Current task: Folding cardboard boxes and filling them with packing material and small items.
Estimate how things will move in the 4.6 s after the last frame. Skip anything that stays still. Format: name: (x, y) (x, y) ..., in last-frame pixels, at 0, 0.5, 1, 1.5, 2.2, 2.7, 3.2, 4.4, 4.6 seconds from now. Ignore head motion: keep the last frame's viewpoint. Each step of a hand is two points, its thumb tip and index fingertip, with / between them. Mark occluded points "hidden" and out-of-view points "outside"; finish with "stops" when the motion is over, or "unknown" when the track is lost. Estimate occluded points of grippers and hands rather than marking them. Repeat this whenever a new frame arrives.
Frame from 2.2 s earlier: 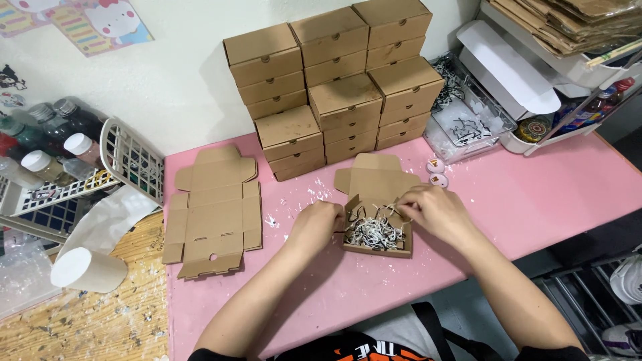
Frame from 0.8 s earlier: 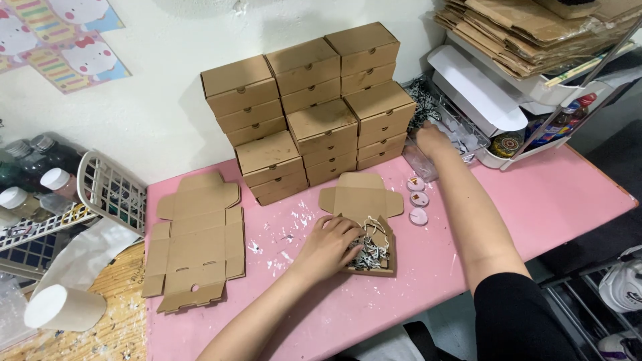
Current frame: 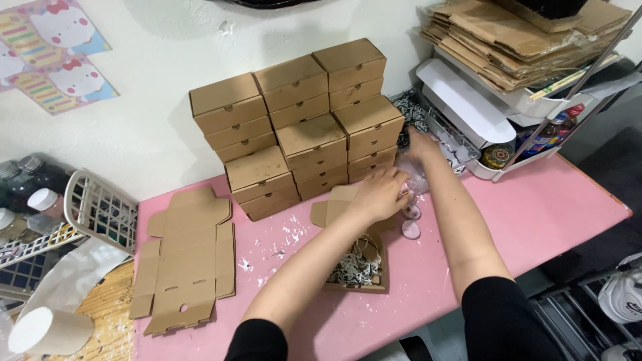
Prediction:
small clear plastic bag: hidden (413, 167) (412, 144) (418, 145) (367, 198) (275, 198) (274, 255) (328, 248) (331, 250)
left hand: (411, 198)/(408, 176) (405, 176)/(400, 161) (400, 172)/(397, 157) (410, 158)/(413, 162) (357, 199)/(355, 205) (329, 204)/(312, 212) (278, 269)/(261, 234) (321, 235)/(314, 227) (324, 237)/(318, 227)
right hand: (400, 156)/(411, 128) (405, 151)/(407, 130) (420, 129)/(418, 110) (437, 142)/(441, 127) (385, 208)/(384, 171) (348, 213)/(343, 205) (327, 238)/(325, 228) (344, 232)/(337, 214) (345, 233)/(336, 218)

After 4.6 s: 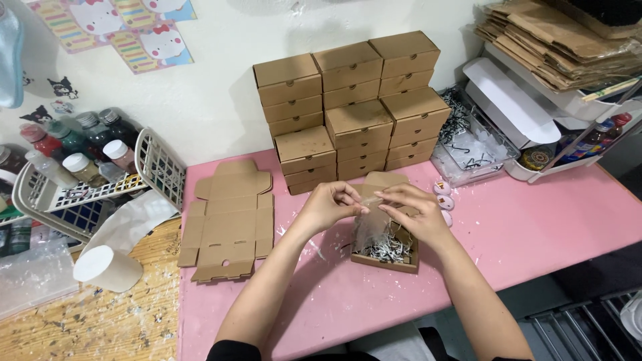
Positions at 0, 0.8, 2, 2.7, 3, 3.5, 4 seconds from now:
round pink badge: (446, 219) hidden hidden (437, 210) (398, 198) (375, 206) (378, 217)
left hand: (364, 212)/(358, 203) (364, 211)/(356, 186) (356, 206)/(356, 202) (357, 208)/(359, 207) (367, 218)/(371, 218) (367, 222)/(371, 219) (367, 207)/(371, 201)
right hand: (386, 210)/(380, 195) (390, 212)/(390, 171) (389, 231)/(380, 217) (431, 221)/(445, 210) (404, 214)/(399, 187) (389, 213)/(376, 194) (387, 211)/(378, 192)

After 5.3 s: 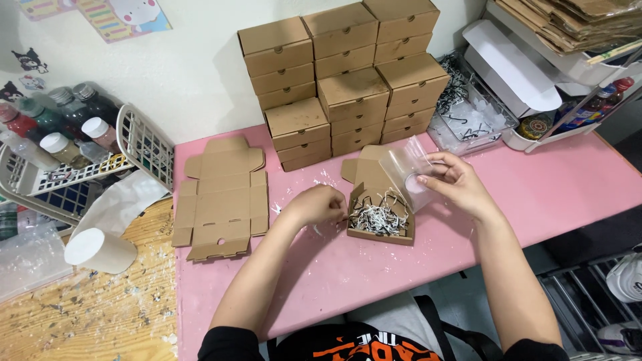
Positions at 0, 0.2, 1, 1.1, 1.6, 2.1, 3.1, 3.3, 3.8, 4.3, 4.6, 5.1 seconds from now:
brown cardboard mailer box: (381, 209) (381, 209) (381, 209) (381, 209) (384, 214) (400, 215) (358, 192) (352, 181) (351, 184) (349, 185) stops
small clear plastic bag: (410, 172) (411, 172) (380, 206) (377, 213) (380, 219) (389, 221) (354, 198) (349, 190) (346, 191) (344, 192) (344, 194) hidden
round pink badge: (416, 183) (417, 182) (390, 210) (386, 218) (389, 223) (398, 228) (365, 199) (359, 190) (356, 189) (354, 190) hidden hidden
left hand: (339, 215)/(341, 215) (352, 216)/(342, 210) (340, 185)/(349, 176) (339, 182)/(343, 174) (358, 244)/(354, 191) (376, 247)/(377, 186) (356, 223)/(321, 175) (350, 211)/(307, 170) (348, 212)/(317, 168) (345, 210)/(318, 168) (345, 210)/(315, 169) (333, 197)/(320, 175)
right hand: (423, 180)/(422, 160) (424, 180)/(423, 159) (387, 202)/(375, 186) (381, 207)/(371, 194) (392, 204)/(393, 190) (424, 205)/(428, 205) (381, 173)/(398, 158) (388, 179)/(399, 155) (372, 193)/(375, 172) (370, 193)/(374, 173) (381, 182)/(377, 163) (366, 197)/(363, 177)

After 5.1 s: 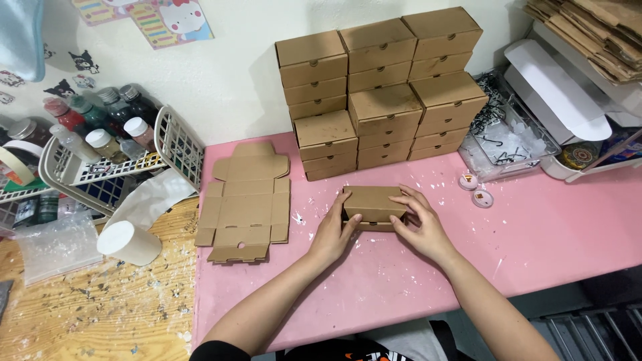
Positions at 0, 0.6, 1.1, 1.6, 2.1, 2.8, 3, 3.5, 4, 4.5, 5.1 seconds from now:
brown cardboard mailer box: (374, 207) (369, 209) (325, 145) (319, 117) stops
brown foldable cardboard box blank: (246, 203) (246, 203) (246, 203) (246, 203) (240, 202) (234, 151) (307, 166) (408, 178) (402, 205) (404, 213) (397, 207)
left hand: (359, 216)/(348, 192) (369, 236)/(347, 199) (329, 177)/(299, 149) (318, 137)/(281, 114) (288, 211)/(259, 202) (241, 188)/(250, 198) (328, 210)/(326, 207) (358, 204)/(325, 162) (371, 230)/(359, 179) (372, 229)/(371, 185) (375, 228)/(358, 184)
right hand: (393, 220)/(391, 199) (385, 232)/(385, 206) (412, 165)/(424, 134) (388, 130)/(398, 97) (343, 184)/(340, 156) (290, 242)/(285, 202) (338, 231)/(340, 170) (429, 191)/(423, 173) (425, 200)/(424, 180) (432, 188)/(420, 190) (448, 196)/(430, 173)

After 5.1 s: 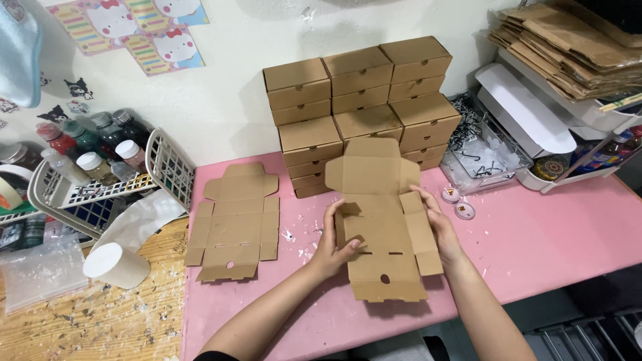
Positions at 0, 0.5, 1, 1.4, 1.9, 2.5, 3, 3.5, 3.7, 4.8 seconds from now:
brown foldable cardboard box blank: (382, 223) (376, 211) (382, 212) (372, 201) (380, 194) (380, 216) (380, 221) (376, 224) (380, 221) (387, 245)
left hand: (361, 243)/(345, 201) (345, 225)/(328, 185) (353, 291)/(341, 200) (358, 237)/(343, 202) (353, 231)/(348, 203) (355, 220)/(361, 216) (352, 214)/(358, 220) (352, 214)/(348, 202) (356, 220)/(326, 196) (408, 214)/(403, 202)
right hand: (428, 210)/(412, 189) (442, 266)/(420, 183) (411, 232)/(411, 191) (407, 231)/(400, 190) (391, 229)/(405, 195) (407, 211)/(394, 209) (401, 206)/(392, 209) (392, 209)/(391, 201) (400, 201)/(415, 183) (511, 104)/(512, 97)

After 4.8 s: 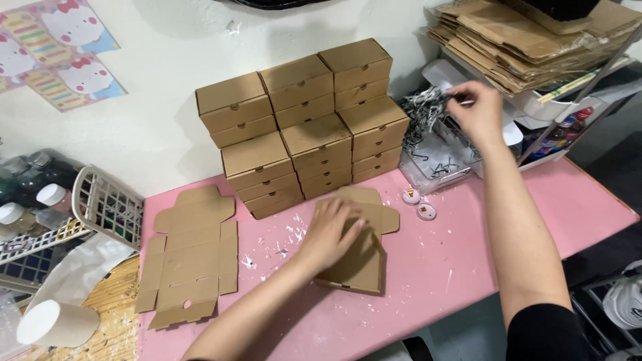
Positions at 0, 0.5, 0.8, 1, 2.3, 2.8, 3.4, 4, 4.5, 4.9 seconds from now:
brown foldable cardboard box blank: (356, 249) (356, 249) (356, 249) (356, 249) (356, 249) (356, 249) (346, 258) stops
bunch of black and white shredded paper: (425, 110) (440, 134) (432, 128) (397, 114) (346, 243) (343, 271) (344, 267) (353, 271) stops
left hand: (361, 224)/(356, 212) (436, 149)/(431, 110) (426, 130)/(433, 120) (396, 116)/(401, 106) (344, 247)/(344, 224) (328, 263)/(338, 242) (365, 314)/(352, 264) (376, 310)/(359, 269) (373, 309)/(360, 264) (372, 304)/(357, 265)
right hand: (450, 101)/(450, 93) (449, 133)/(444, 117) (436, 147)/(432, 141) (438, 154)/(437, 148) (357, 257)/(356, 223) (359, 270)/(346, 252) (375, 239)/(363, 236) (421, 153)/(416, 132) (408, 163)/(414, 151) (410, 158)/(414, 148)

